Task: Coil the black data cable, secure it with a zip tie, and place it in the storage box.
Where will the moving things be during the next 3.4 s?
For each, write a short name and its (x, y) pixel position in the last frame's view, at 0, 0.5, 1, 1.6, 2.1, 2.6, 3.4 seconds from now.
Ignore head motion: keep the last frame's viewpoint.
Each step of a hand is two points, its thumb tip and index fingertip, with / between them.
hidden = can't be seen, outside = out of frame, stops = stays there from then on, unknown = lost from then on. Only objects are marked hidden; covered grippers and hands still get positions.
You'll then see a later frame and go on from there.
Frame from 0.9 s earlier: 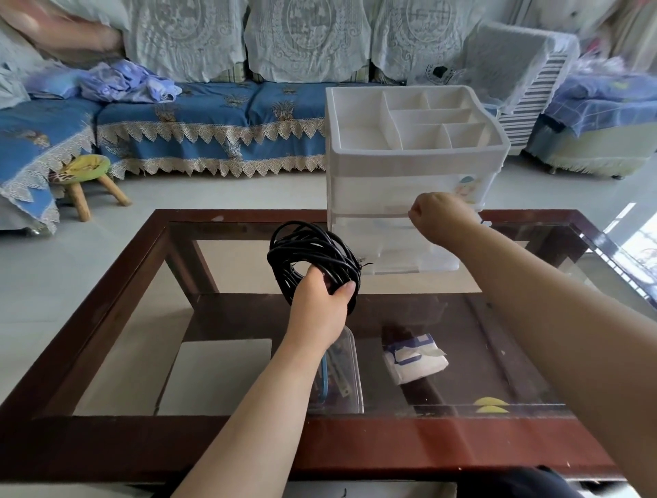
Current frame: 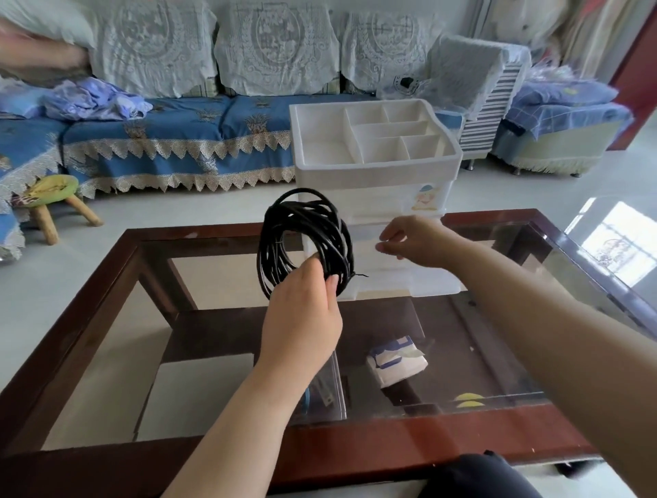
coiled black data cable: (306, 242) (393, 241) (394, 245) (373, 240) (373, 240) (373, 240) hidden
translucent white plastic drawer: (378, 269) (390, 277) (390, 277) (388, 276) (379, 275) (379, 258) (369, 234)
left hand: (330, 271)/(322, 289) (395, 240)/(383, 251) (397, 244)/(391, 233) (358, 182)/(344, 153) (363, 186)/(348, 158) (363, 184)/(349, 158) (352, 200)/(345, 154)
right hand: (374, 248)/(381, 241) (441, 233)/(435, 224) (424, 231)/(417, 227) (387, 276)/(387, 238) (385, 277)/(364, 233) (386, 260)/(375, 214) (376, 224)/(392, 213)

